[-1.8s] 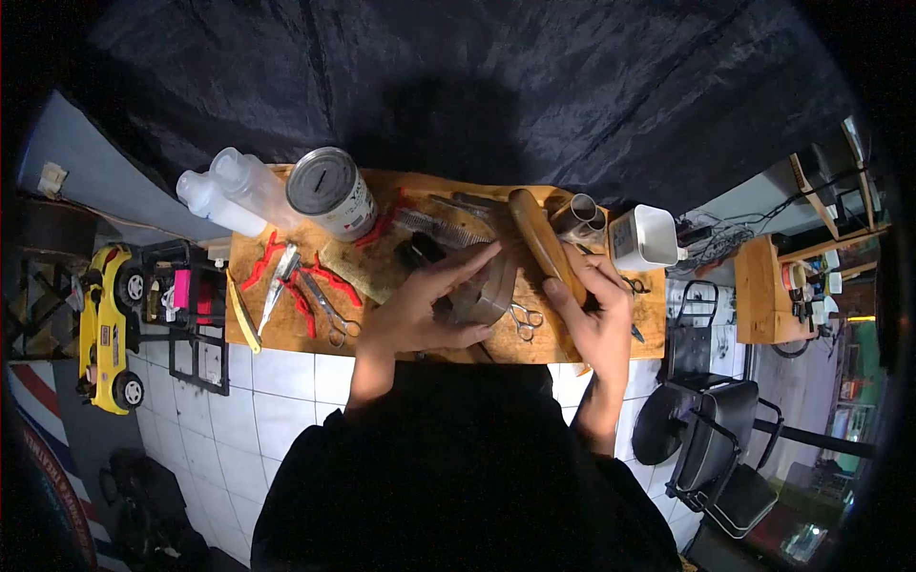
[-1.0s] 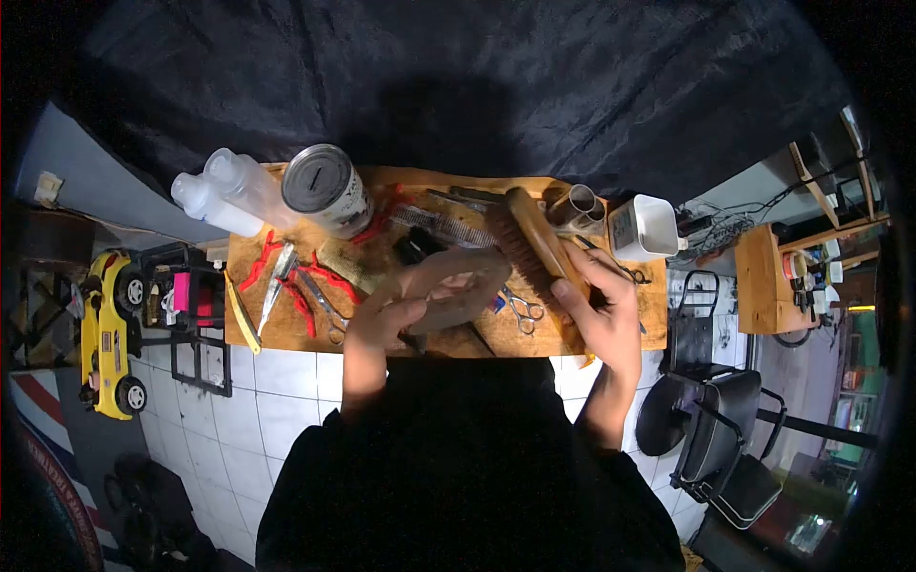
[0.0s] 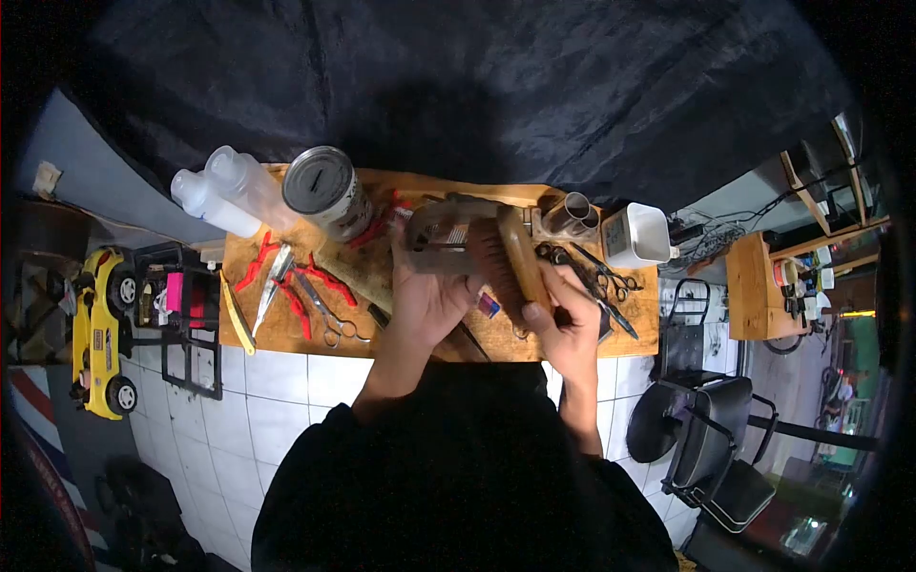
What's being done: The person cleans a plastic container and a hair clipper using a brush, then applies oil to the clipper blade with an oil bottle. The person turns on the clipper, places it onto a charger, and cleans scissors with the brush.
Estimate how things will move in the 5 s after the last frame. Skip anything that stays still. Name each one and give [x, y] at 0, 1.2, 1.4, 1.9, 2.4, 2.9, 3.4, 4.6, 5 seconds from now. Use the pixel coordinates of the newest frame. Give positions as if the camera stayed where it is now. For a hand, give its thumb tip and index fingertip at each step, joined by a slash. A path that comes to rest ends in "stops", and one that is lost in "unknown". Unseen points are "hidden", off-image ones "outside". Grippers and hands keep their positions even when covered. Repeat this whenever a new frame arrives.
wooden cleaning brush: [517, 263] [564, 244] [531, 270] [500, 285] [502, 269] [494, 284] [505, 267] [602, 248] [648, 290]
translucent gray container divider lid: [451, 237] [501, 256] [497, 233] [461, 217] [424, 237] [451, 234] [471, 272] [505, 280] [536, 272]
left hand: [390, 225]/[449, 210] [483, 254]/[504, 257] [473, 249]/[488, 239] [447, 234]/[451, 216] [374, 235]/[430, 197] [393, 226]/[453, 193] [465, 232]/[501, 215] [472, 228]/[527, 240] [548, 278]/[545, 251]
right hand: [520, 311]/[534, 270] [550, 297]/[575, 250] [533, 320]/[548, 271] [516, 331]/[526, 284] [507, 315]/[526, 270] [498, 331]/[521, 270] [516, 318]/[536, 274] [592, 283]/[621, 257] [660, 300]/[645, 293]

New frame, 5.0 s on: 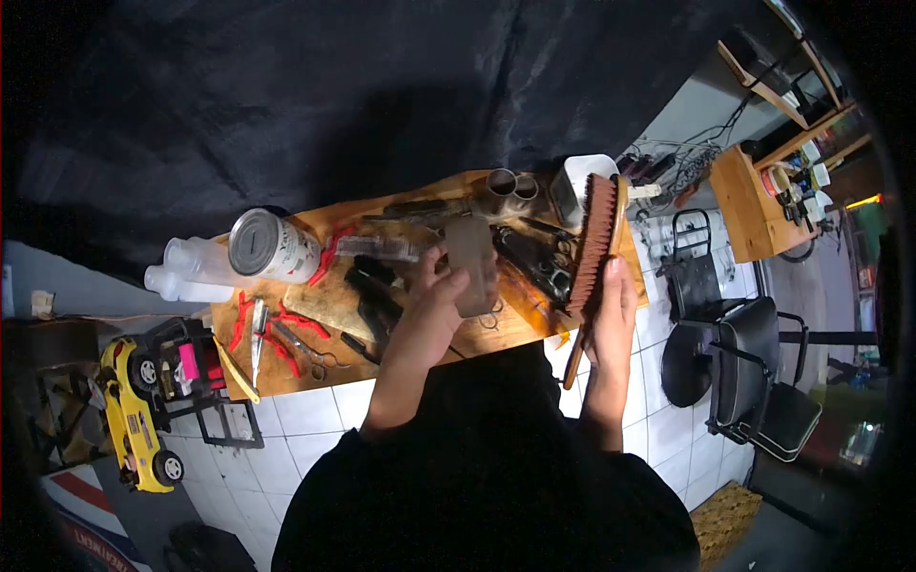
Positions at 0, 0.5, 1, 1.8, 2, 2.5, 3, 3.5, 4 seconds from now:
wooden cleaning brush: [595, 250] [673, 189] [645, 166] [646, 176] [642, 177] [640, 176] [647, 171] [602, 230] [546, 266]
translucent gray container divider lid: [471, 265] [588, 218] [595, 179] [593, 178] [588, 181] [596, 180] [586, 177] stops
black hair clipper: [534, 263] [534, 263] [534, 263] [534, 263] [534, 263] [534, 263] [534, 263] [534, 263] [526, 314]
left hand: [465, 273]/[469, 243] [616, 228]/[600, 164] [629, 206]/[602, 137] [622, 207]/[608, 149] [617, 207]/[608, 152] [613, 206]/[606, 144] [602, 205]/[602, 154] [589, 255]/[579, 226] [543, 308]/[527, 278]
right hand: [610, 258]/[594, 253] [643, 212]/[653, 201] [642, 184]/[634, 181] [639, 185]/[630, 186] [635, 189]/[626, 186] [631, 192]/[629, 190] [637, 196]/[652, 180] [618, 273]/[628, 259] [557, 319]/[585, 286]

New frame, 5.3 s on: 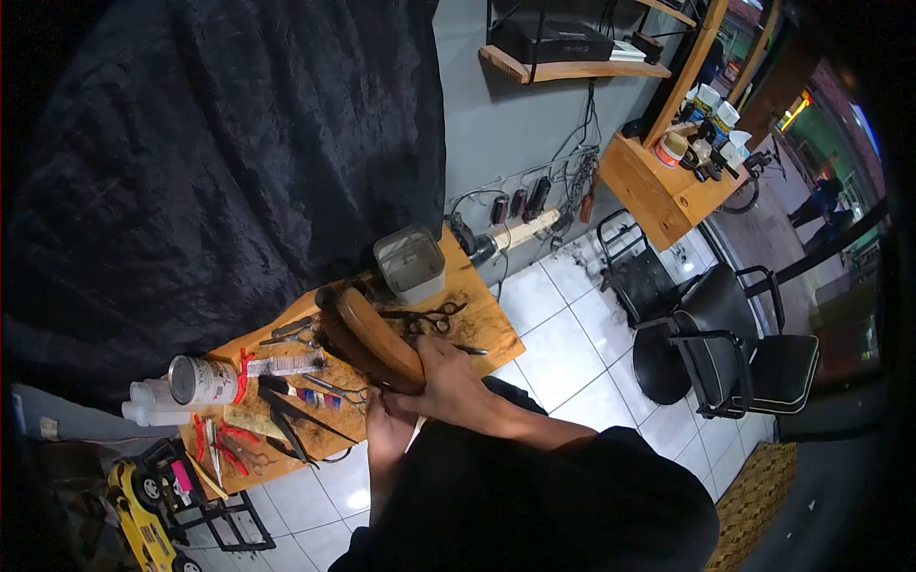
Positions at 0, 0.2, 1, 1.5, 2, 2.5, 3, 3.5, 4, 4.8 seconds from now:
wooden cleaning brush: [376, 340] [369, 355] [375, 482] [333, 423] [309, 324] [319, 390] [345, 392] [350, 403] [348, 407] [352, 313]
black hair clipper: [339, 303] [331, 308] [359, 398] [339, 381] [310, 402] [342, 406] [350, 390] [344, 380] [348, 374] [351, 382]
left hand: [367, 386]/[390, 360] [353, 387]/[377, 359] [320, 404]/[353, 377] [304, 393]/[329, 371] [264, 405]/[293, 379] [298, 403]/[318, 389] [311, 393]/[330, 382] [306, 391]/[324, 377] [318, 385]/[333, 371] [308, 386]/[334, 370]
right hand: [396, 397]/[417, 357] [395, 414]/[414, 367] [428, 483]/[394, 456] [380, 419]/[353, 390] [340, 348]/[339, 317] [359, 408]/[344, 377] [386, 404]/[370, 373] [396, 410]/[372, 383] [390, 407]/[371, 383] [387, 345]/[387, 315]

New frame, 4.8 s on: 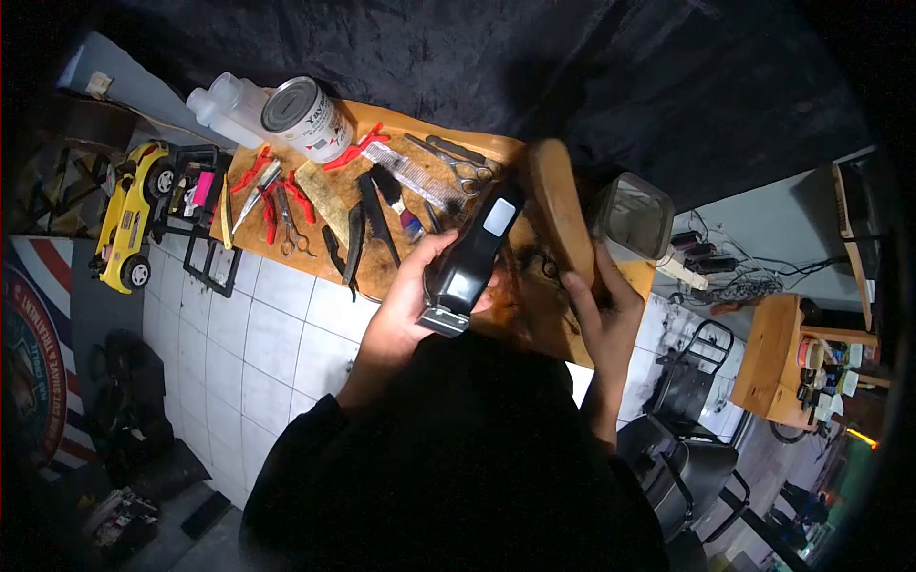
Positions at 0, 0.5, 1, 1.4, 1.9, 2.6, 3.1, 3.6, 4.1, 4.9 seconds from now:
wooden cleaning brush: [561, 212] [558, 203] [557, 202] [492, 244] [476, 236] [553, 190] [543, 197] [506, 229] [444, 304] [518, 229]
black hair clipper: [474, 259] [469, 264] [464, 255] [452, 279] [458, 281] [481, 269] [468, 261] [464, 268] [452, 235] [442, 241]
left hand: [444, 232]/[483, 240] [463, 252]/[489, 250] [447, 241]/[478, 248] [432, 227]/[473, 235] [433, 220]/[471, 229] [483, 261]/[500, 264] [445, 235]/[485, 243] [444, 230]/[485, 230] [421, 213]/[473, 230] [413, 214]/[455, 219]
right hand: [567, 277]/[588, 249] [562, 269]/[587, 238] [560, 269]/[585, 239] [519, 311]/[533, 275] [506, 306]/[525, 269] [555, 269]/[578, 235] [551, 264]/[574, 236] [530, 296]/[553, 255] [490, 354]/[496, 297] [532, 294]/[554, 258]

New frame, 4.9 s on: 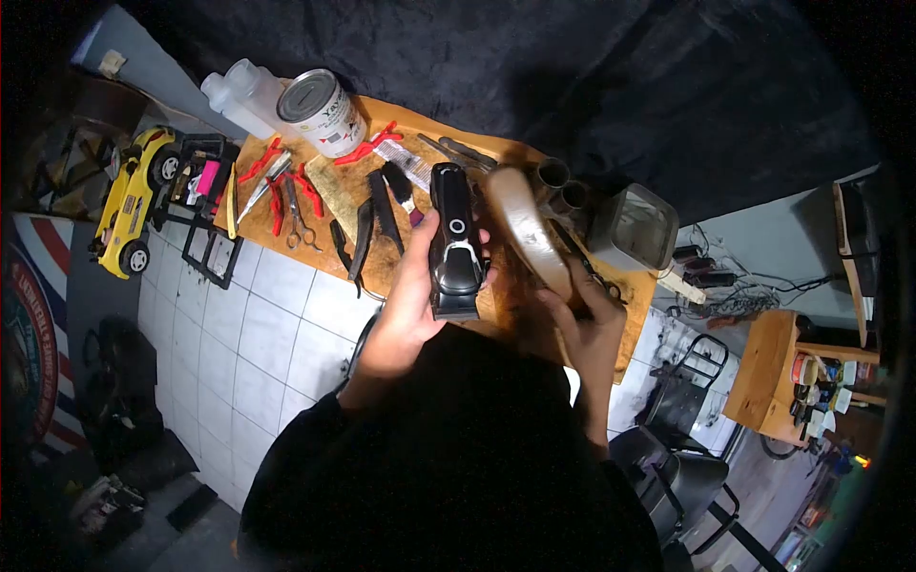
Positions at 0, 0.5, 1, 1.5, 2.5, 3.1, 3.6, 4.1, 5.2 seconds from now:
wooden cleaning brush: [530, 233] [501, 264] [508, 252] [487, 275] [500, 294] [463, 340] [557, 230] [569, 209] [554, 208]
black hair clipper: [455, 240] [445, 241] [449, 241] [481, 240] [466, 234] [477, 252] [469, 261] [489, 266] [465, 253]
left hand: [428, 212]/[468, 219] [422, 209]/[462, 215] [416, 204]/[464, 208] [457, 227]/[494, 234] [437, 221]/[478, 224] [458, 224]/[487, 231] [463, 259]/[491, 228] [468, 238]/[507, 245] [449, 240]/[478, 231]
right hand: [540, 297]/[563, 263] [533, 319]/[549, 279] [530, 314]/[547, 277] [525, 332]/[538, 283] [535, 352]/[547, 303] [517, 374]/[519, 321] [558, 304]/[577, 265] [566, 276]/[585, 248] [555, 274]/[585, 244]

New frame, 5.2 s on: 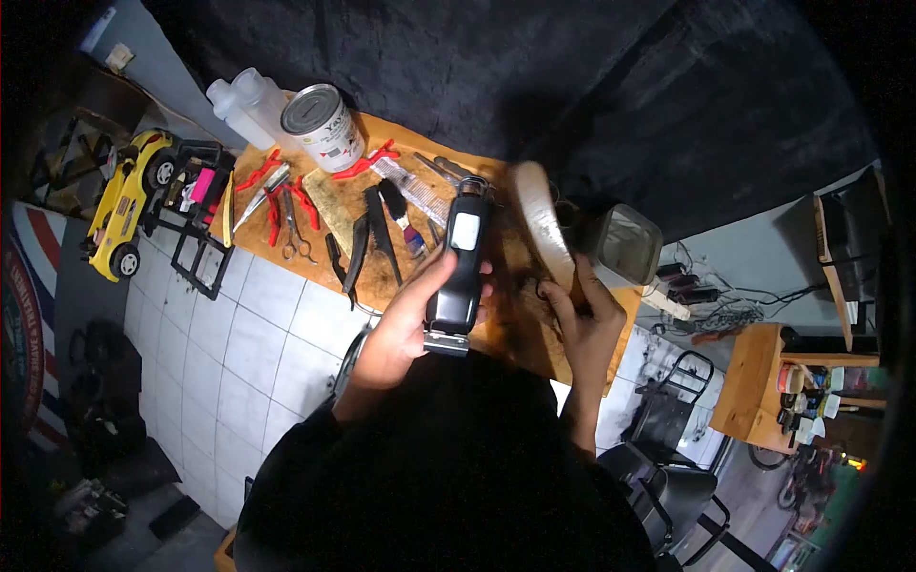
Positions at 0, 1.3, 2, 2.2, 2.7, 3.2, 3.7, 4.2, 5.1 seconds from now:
wooden cleaning brush: [544, 226] [555, 231] [507, 272] [467, 305] [511, 278] [544, 231] [526, 238] [502, 267] [521, 265]
black hair clipper: [459, 267] [467, 275] [465, 292] [474, 260] [459, 304] [471, 273] [464, 281] [465, 303] [461, 284]
left hand: [445, 255]/[472, 247] [452, 234]/[488, 248] [449, 237]/[476, 241] [451, 255]/[469, 246] [468, 255]/[484, 247] [457, 240]/[493, 250] [457, 248]/[488, 252] [465, 253]/[481, 252] [447, 236]/[484, 253]
right hand: [544, 288]/[573, 261] [549, 293]/[567, 263] [530, 336]/[545, 294] [505, 357]/[515, 312] [534, 344]/[544, 301] [550, 295]/[563, 263] [539, 301]/[562, 272] [529, 326]/[547, 287] [543, 330]/[558, 288]

